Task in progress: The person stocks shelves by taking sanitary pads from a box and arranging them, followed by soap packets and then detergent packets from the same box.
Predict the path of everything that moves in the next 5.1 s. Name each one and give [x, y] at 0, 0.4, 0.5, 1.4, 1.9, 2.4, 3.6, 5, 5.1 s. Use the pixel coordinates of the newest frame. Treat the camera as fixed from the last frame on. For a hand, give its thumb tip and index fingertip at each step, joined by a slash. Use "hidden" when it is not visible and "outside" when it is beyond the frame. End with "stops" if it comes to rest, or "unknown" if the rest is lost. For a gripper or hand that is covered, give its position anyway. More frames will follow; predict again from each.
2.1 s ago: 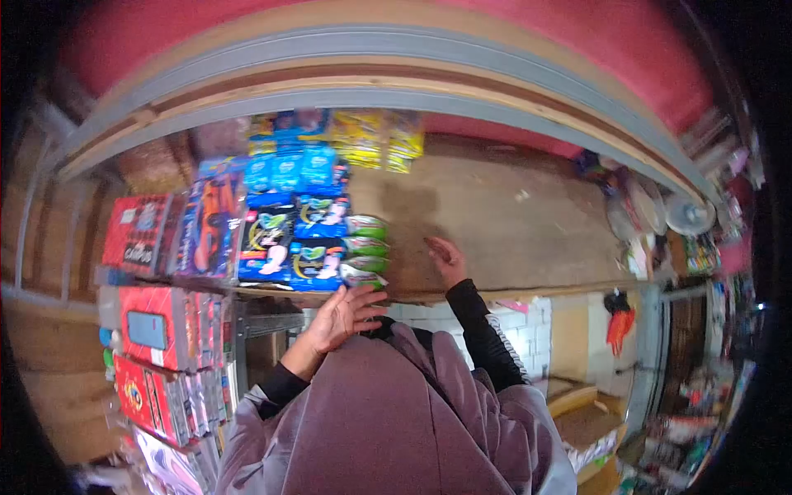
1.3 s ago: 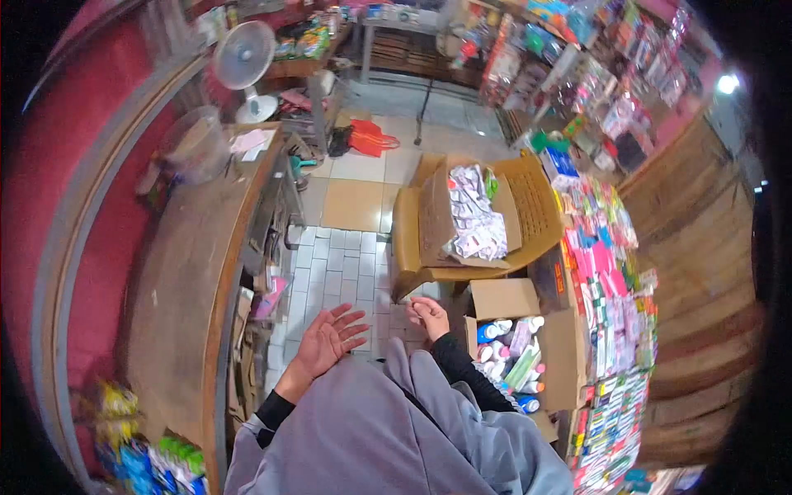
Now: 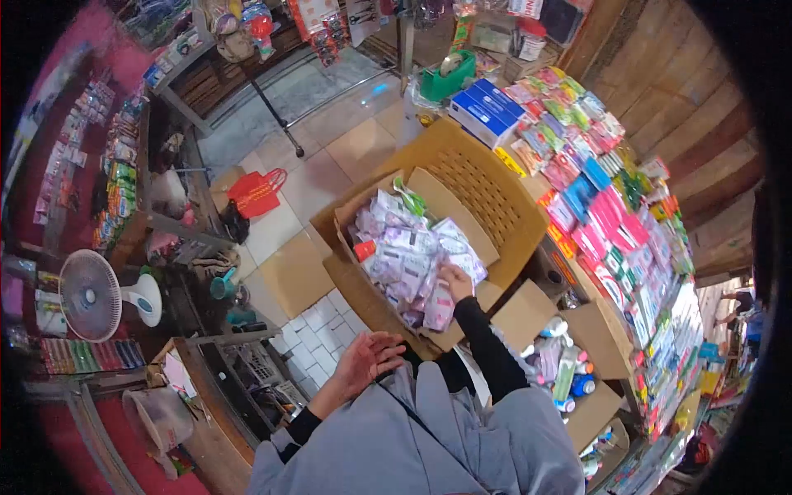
green Nuvo soap pouch: [412, 202] [401, 186] [402, 188] [414, 275] [342, 474] outside outside outside outside
green Nuvo soap pouch: [406, 194] [399, 181] [399, 183] [383, 293] [328, 487] outside outside outside outside
left hand: [362, 329]/[390, 335] [364, 286]/[388, 286] [366, 281]/[389, 281] [393, 308]/[378, 285] outside/[318, 478] outside outside outside outside
right hand: [443, 271]/[441, 265] [403, 200]/[405, 185] [404, 200]/[406, 190] [406, 252]/[390, 238] [326, 472]/[290, 448] outside outside outside outside

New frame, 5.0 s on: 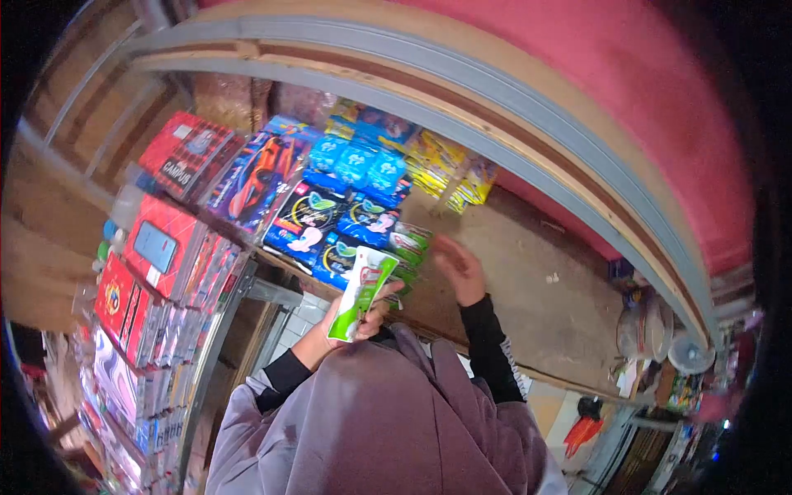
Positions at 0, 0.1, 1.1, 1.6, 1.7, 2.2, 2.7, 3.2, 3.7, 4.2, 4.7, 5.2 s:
green Nuvo soap pouch: [361, 293] [382, 298] [421, 216] [422, 212] [421, 213] [426, 218] stops
left hand: [363, 279]/[401, 288] [386, 287]/[422, 303] [309, 299]/[337, 291] [311, 297]/[341, 290] [312, 296]/[342, 289] [400, 304]/[428, 307] [533, 454]/[537, 462] outside outside outside outside outside
right hand: [437, 262]/[438, 239] [421, 279]/[416, 257] [426, 216]/[431, 213] [426, 216]/[431, 207] [428, 218]/[432, 203] [504, 310]/[514, 295] [516, 491]/[522, 484] outside outside outside outside outside

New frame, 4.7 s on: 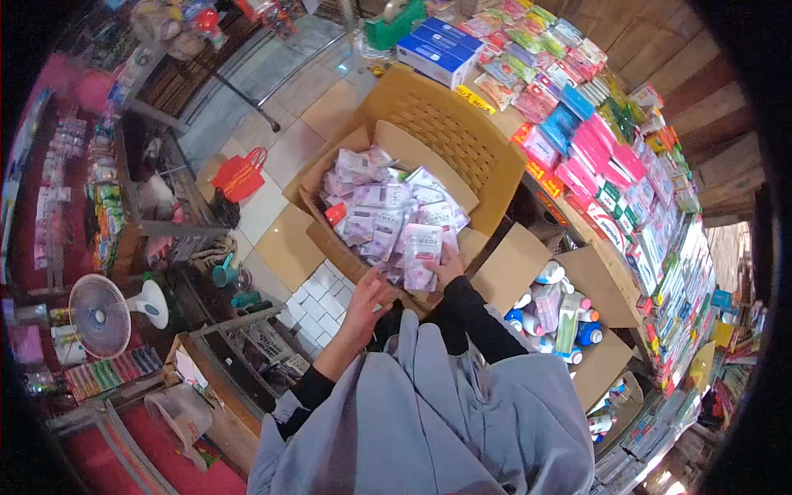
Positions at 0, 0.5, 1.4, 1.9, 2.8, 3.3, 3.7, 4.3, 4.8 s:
pink Yumeda pouch: [422, 255] [401, 273] [314, 392] outside outside outside outside outside outside
pink Yumeda pouch: [437, 220] [438, 228] [399, 239] [311, 478] outside outside outside stops
left hand: [375, 280]/[378, 270] [391, 283]/[392, 277] [331, 375]/[335, 364] outside outside outside outside outside outside
right hand: [424, 266]/[434, 243] [447, 227]/[455, 217] [398, 254]/[392, 248] [308, 481]/[300, 475] outside outside outside stops

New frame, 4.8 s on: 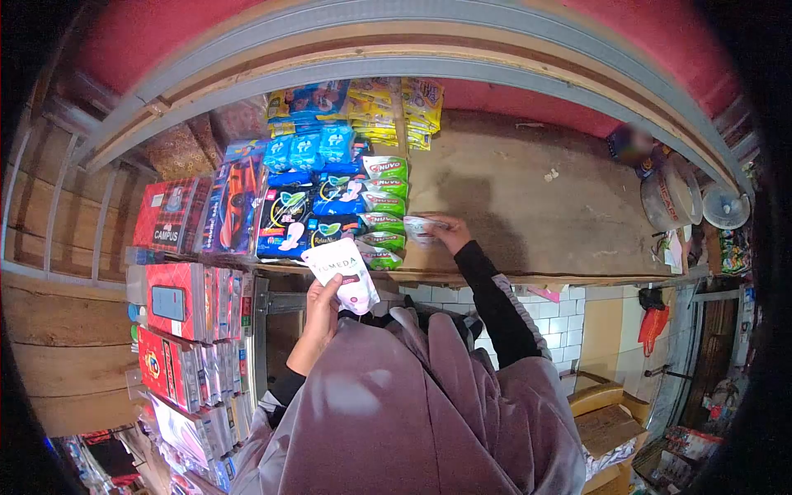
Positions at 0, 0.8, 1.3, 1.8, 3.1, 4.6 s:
pink Yumeda pouch: [343, 275] [419, 276] [461, 196] [432, 200] [426, 195] [426, 195]
left hand: [338, 277]/[343, 268] [415, 280]/[422, 273] [381, 284]/[390, 270] [352, 288]/[363, 276] [439, 302]/[451, 292] [643, 453]/[635, 456]
right hand: [426, 227]/[421, 218] [439, 262]/[435, 244] [472, 192]/[472, 187] [438, 196]/[438, 192] [553, 279]/[548, 267] [586, 475]/[584, 473]

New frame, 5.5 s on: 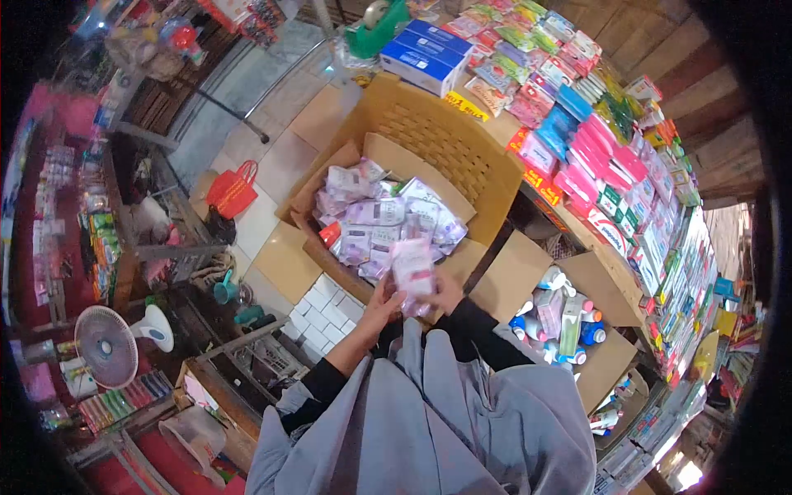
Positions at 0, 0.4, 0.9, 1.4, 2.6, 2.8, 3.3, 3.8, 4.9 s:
pink Yumeda pouch: [413, 272] [369, 296] [356, 314] [347, 307] outside outside outside outside outside
pink Yumeda pouch: hidden [421, 243] [419, 237] [402, 230] outside outside outside outside outside
left hand: [400, 290]/[401, 282] [368, 294]/[375, 292] [355, 312]/[362, 308] [343, 306]/[352, 298] outside outside outside outside outside
right hand: [416, 296]/[419, 268] [430, 239]/[431, 235] [421, 245]/[426, 242] [419, 233]/[417, 229] outside outside outside outside outside

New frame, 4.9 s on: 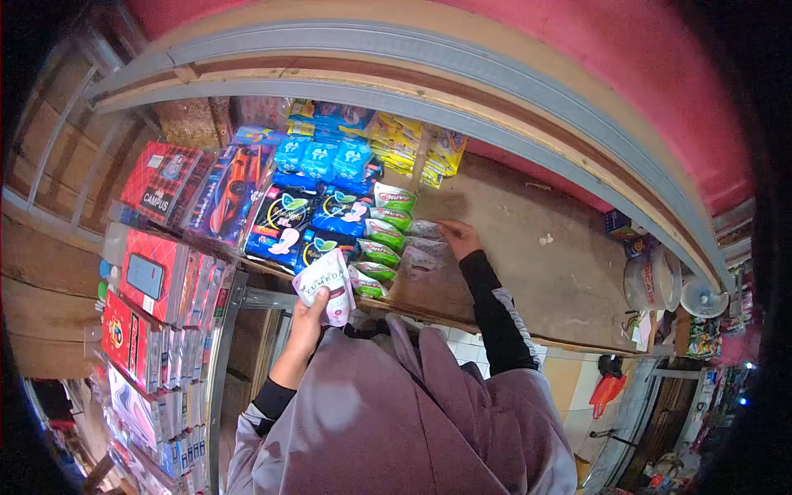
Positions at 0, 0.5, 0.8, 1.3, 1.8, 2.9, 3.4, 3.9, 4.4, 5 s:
pink Yumeda pouch: [325, 287] [339, 292] [345, 291] [373, 292] [463, 207] [438, 217] [437, 215] hidden hidden hidden
left hand: [324, 289]/[331, 282] [335, 294]/[343, 287] [342, 293]/[347, 286] [369, 290]/[375, 284] [346, 280]/[356, 264] [299, 298]/[317, 285] [342, 320]/[354, 308] [530, 442]/[534, 435] outside outside
right hand: [439, 230]/[436, 223] [445, 247]/[447, 240] [448, 249]/[451, 244] [435, 258]/[440, 233] [485, 199]/[487, 194] [444, 216]/[446, 219] [483, 259]/[488, 245] [542, 462]/[547, 455] outside outside

